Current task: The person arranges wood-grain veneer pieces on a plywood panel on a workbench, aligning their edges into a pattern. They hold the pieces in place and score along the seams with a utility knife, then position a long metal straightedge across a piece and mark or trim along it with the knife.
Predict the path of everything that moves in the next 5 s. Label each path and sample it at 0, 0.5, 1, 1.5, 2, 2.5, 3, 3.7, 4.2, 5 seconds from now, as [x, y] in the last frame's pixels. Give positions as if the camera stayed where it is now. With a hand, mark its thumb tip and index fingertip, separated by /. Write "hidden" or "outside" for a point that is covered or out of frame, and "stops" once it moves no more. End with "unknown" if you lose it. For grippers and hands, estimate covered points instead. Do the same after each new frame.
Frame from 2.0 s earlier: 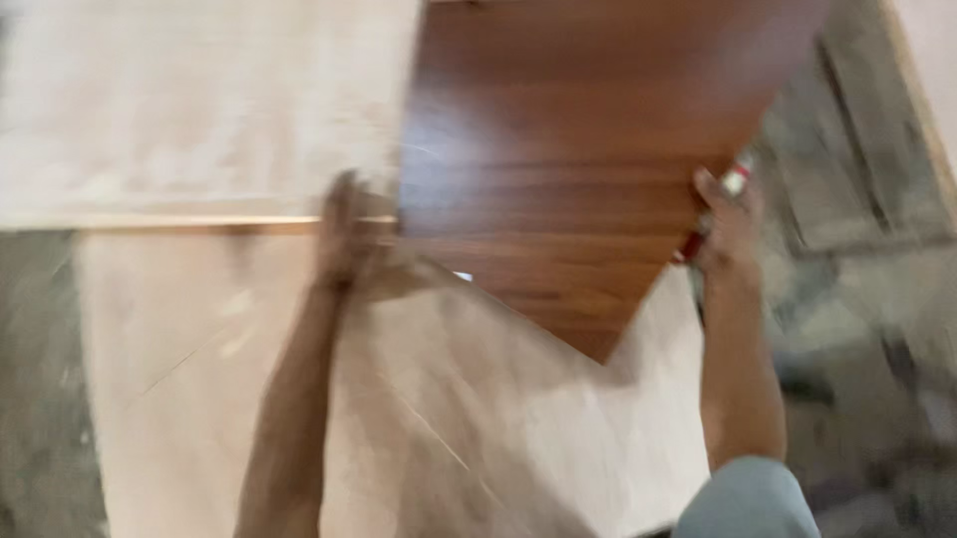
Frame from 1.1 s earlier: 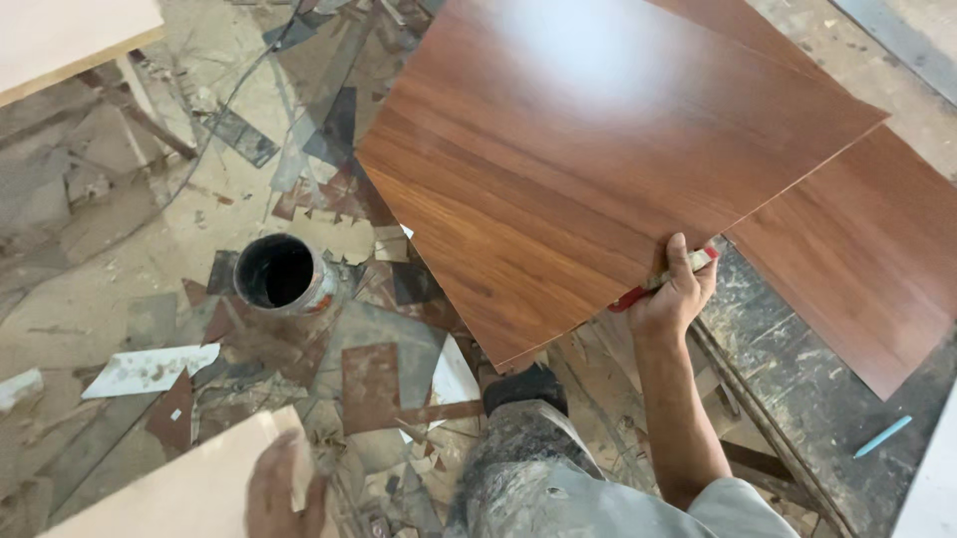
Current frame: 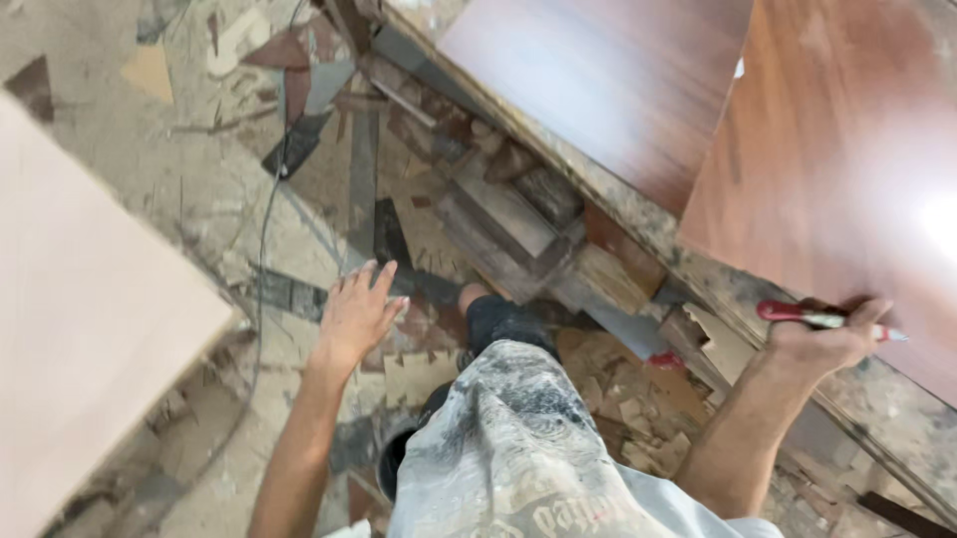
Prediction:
angular wood-grain veneer piece: [845, 179] outside outside outside outside stops
red utility knife: [822, 318] [672, 88] [585, 54] outside outside outside outside outside outside [467, 100]
left hand: [407, 305]/[393, 267] [336, 211]/[331, 201] outside outside outside outside outside outside outside outside
right hand: [893, 304]/[874, 297] [724, 64]/[713, 67] [632, 26]/[626, 19] outside outside outside outside outside unknown

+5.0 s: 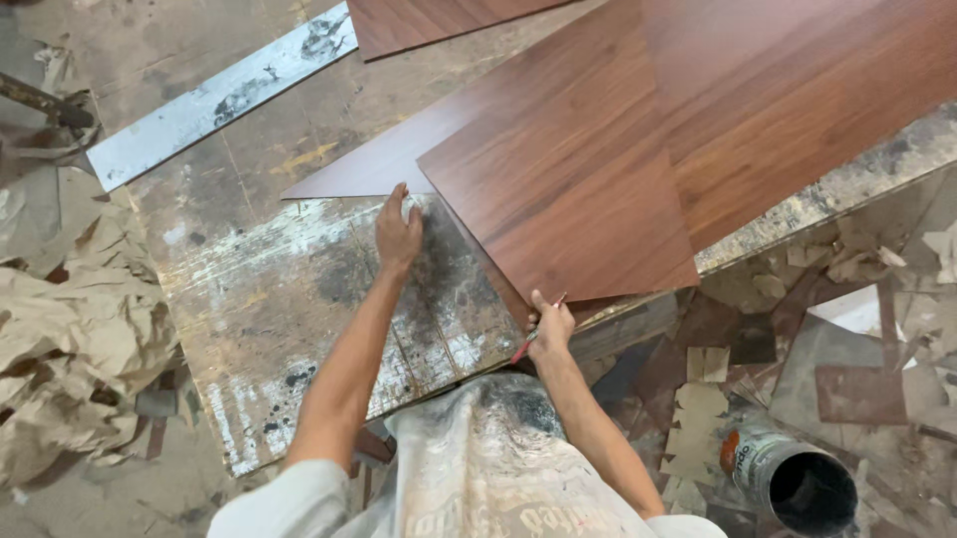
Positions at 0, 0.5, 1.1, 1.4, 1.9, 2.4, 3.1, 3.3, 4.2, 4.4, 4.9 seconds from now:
angular wood-grain veneer piece: [576, 172] [540, 192] [564, 261] [561, 314] [557, 321] [536, 328] [547, 306] [551, 304] [546, 299] [548, 299] [554, 292]
long wood-grain veneer sheet: [785, 97] [785, 97] [710, 221] [700, 295] [670, 315] [665, 352] [684, 341] [689, 332] [706, 373] [707, 371] [713, 348]
red utility knife: [535, 333] [572, 376] [628, 412] [666, 434] [634, 437] [627, 425] [625, 416] stops
left hand: [419, 199]/[401, 170] [440, 136]/[406, 115] [439, 223]/[419, 231] [431, 274]/[413, 266] [429, 278]/[423, 257] [427, 300]/[422, 261] [414, 277]/[415, 258] [412, 277]/[414, 260] [401, 289]/[406, 265] stops
right hand: [531, 284]/[538, 293] [582, 331]/[581, 328] [637, 359]/[656, 381] [649, 395]/[665, 410] [654, 388]/[661, 399] [646, 374]/[649, 384] [634, 370]/[644, 381] [631, 376]/[641, 387] [621, 388]/[628, 399] stops

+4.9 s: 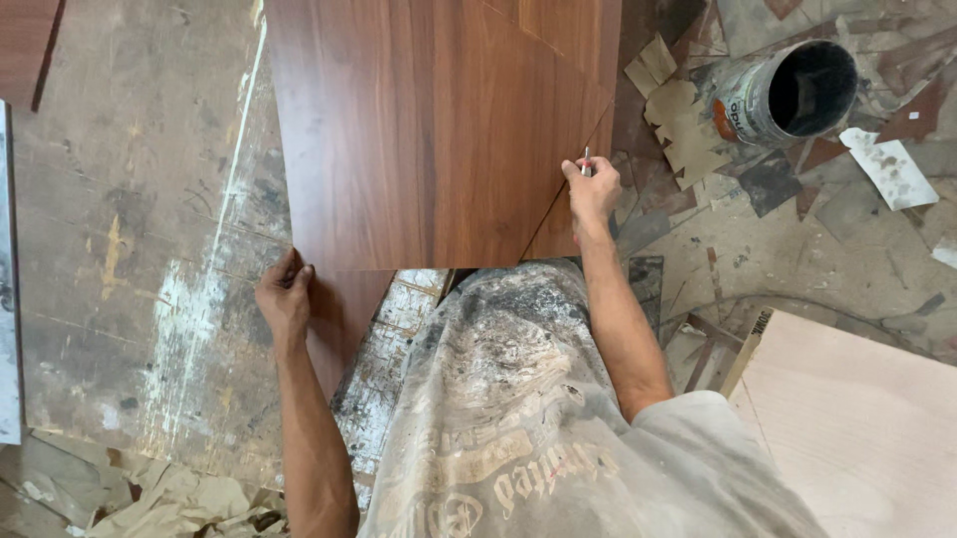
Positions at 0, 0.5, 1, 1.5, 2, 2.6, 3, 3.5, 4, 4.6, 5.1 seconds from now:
long wood-grain veneer sheet: [571, 27] [566, 32] [568, 36] [564, 25] [543, 9] [550, 8] [545, 5] [600, 71] outside outside outside
red utility knife: [585, 170] [584, 169] [584, 171] [578, 173] [571, 182] [564, 181] [566, 181] [575, 181] [581, 174] [586, 172] [630, 182]
right hand: [565, 161]/[577, 164] [564, 157]/[578, 161] [564, 155]/[577, 163] [558, 162]/[573, 162] [550, 173]/[555, 177] [549, 173]/[553, 178] [549, 172]/[560, 172] [554, 171]/[570, 170] [560, 158]/[575, 156] [565, 154]/[579, 153] [621, 159]/[629, 162]

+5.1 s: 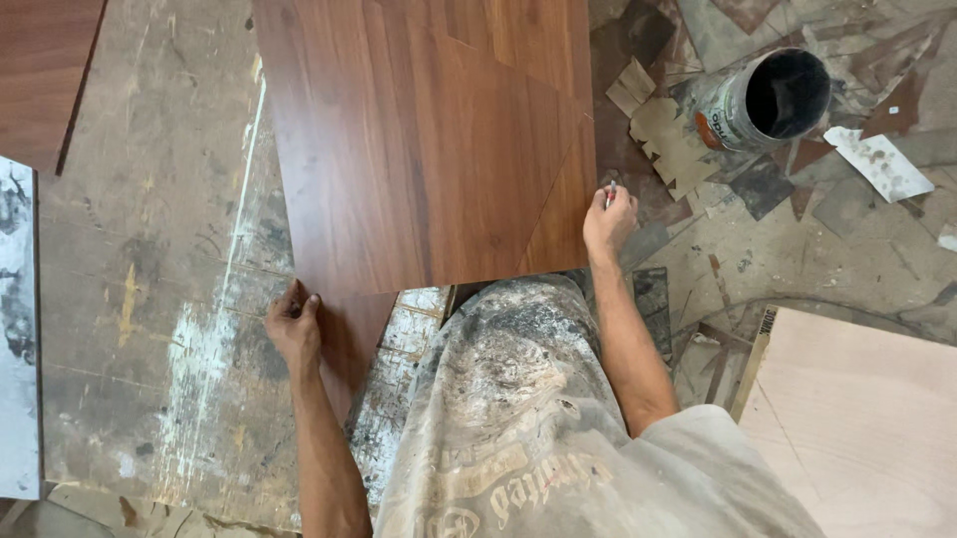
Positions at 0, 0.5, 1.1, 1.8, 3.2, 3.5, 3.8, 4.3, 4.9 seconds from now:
angular wood-grain veneer piece: [419, 157] [334, 150] [329, 152] [325, 148] [323, 148] [324, 147] [324, 144] [326, 144] [326, 152]
long wood-grain veneer sheet: [523, 33] [419, 4] [423, 37] outside outside [406, 5] [403, 5] [402, 12] [428, 37]
red utility knife: [609, 200] [528, 198] [478, 188] [430, 211] [445, 215] stops
left hand: [317, 292]/[294, 273] [229, 259]/[204, 238] [208, 255]/[183, 234] [203, 247]/[183, 223] [198, 251]/[178, 233] stops
right hand: [597, 179]/[605, 182] [508, 189]/[519, 201] [463, 172]/[472, 161] [422, 198]/[422, 182] [433, 209]/[433, 179] stops

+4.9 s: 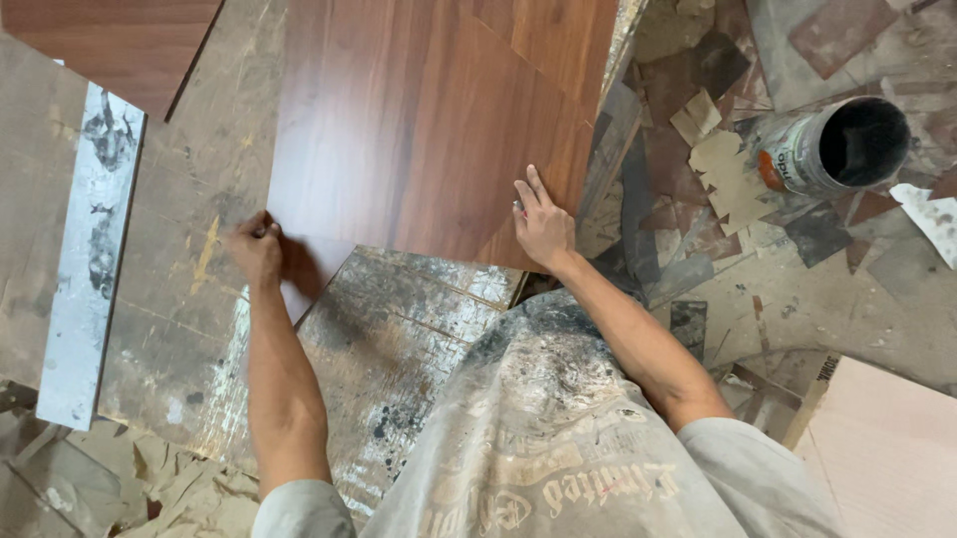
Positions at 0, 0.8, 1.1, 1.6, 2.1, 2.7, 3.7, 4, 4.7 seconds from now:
angular wood-grain veneer piece: [416, 134] [374, 146] [386, 167] [384, 166] [381, 166] [375, 149] [370, 143] [356, 162] [349, 164]
long wood-grain veneer sheet: [546, 33] [519, 27] [540, 71] outside stops
red utility knife: [520, 209] [482, 220] [494, 222] [494, 218] [492, 215] [483, 216] [529, 227] [538, 233] [540, 229]
left hand: [276, 216]/[263, 199] [240, 198]/[226, 180] [241, 206]/[226, 188] [239, 202]/[223, 183] [240, 199]/[222, 181] [235, 199]/[219, 177] [224, 237]/[210, 213] [212, 270]/[200, 250] [211, 273]/[199, 256]
right hand: [514, 208]/[517, 180] [477, 215]/[482, 182] [484, 216]/[487, 186] [479, 210]/[487, 181] [473, 205]/[483, 178] [465, 205]/[476, 177] [491, 230]/[481, 208] [502, 243]/[486, 224] [506, 239]/[487, 223]

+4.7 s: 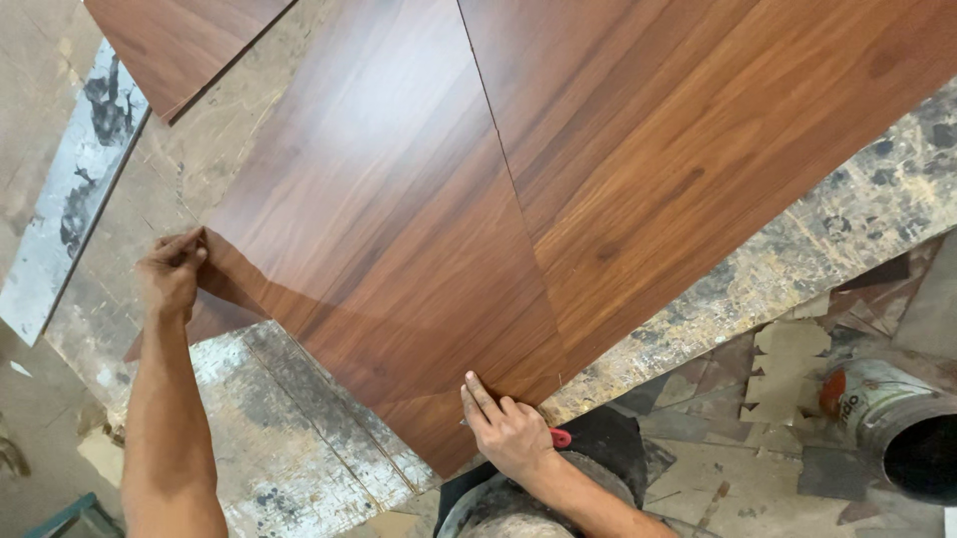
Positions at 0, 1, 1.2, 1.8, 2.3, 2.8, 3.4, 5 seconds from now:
angular wood-grain veneer piece: [381, 217] [391, 218] [390, 219] [411, 235] [387, 216] [376, 216] [424, 187] [388, 215]
red utility knife: [517, 432] [525, 433] [528, 433] [540, 429] outside outside [579, 227] [565, 253]
left hand: [205, 250]/[200, 230] [208, 251]/[200, 231] [211, 247]/[205, 228] [478, 117]/outside [480, 129]/outside [484, 126]/[449, 3] [508, 38]/outside [360, 299]/[312, 289]
right hand: [480, 415]/[469, 389] [487, 412]/[476, 387] [489, 412]/[478, 387] [496, 414]/[484, 386] outside outside [550, 219]/[546, 195] [528, 247]/[525, 212]

